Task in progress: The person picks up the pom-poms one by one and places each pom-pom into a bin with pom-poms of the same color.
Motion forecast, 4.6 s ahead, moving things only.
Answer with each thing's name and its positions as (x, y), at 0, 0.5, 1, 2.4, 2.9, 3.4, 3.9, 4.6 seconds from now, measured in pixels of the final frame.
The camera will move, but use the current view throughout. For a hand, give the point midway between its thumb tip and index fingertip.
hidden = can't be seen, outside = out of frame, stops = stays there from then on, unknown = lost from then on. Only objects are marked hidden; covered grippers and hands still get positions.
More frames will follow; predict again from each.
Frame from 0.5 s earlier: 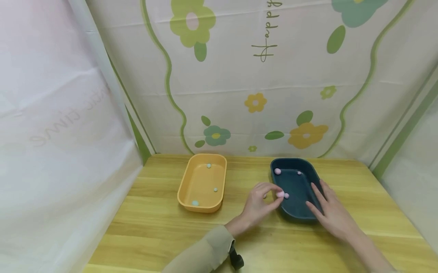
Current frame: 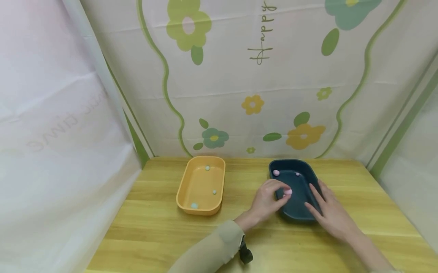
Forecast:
large pink pom-pom: (288, 192) (288, 190) (290, 191) (280, 198) stops
left hand: (292, 194) (291, 193) (294, 194) (274, 203) (258, 206) (255, 215) (255, 216) (253, 213)

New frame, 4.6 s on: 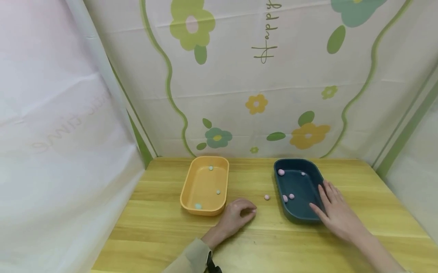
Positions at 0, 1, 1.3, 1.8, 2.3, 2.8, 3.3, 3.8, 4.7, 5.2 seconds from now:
small pink pom-pom: (254, 211) (276, 195) (284, 192) (289, 186) (292, 183) (291, 181) (308, 175) stops
left hand: (257, 214) (278, 197) (286, 194) (291, 189) (294, 185) (293, 184) (288, 184) (278, 189) (271, 200) (269, 199)

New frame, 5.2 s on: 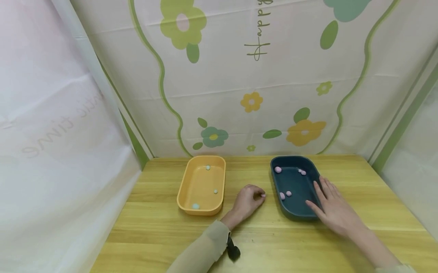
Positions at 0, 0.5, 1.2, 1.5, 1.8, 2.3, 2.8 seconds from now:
small pink pom-pom: (264, 195) (263, 192) (268, 182) (273, 183) (279, 180) (288, 179) (293, 180)
left hand: (266, 197) (266, 194) (272, 184) (276, 184) (282, 182) (292, 181) (296, 181)

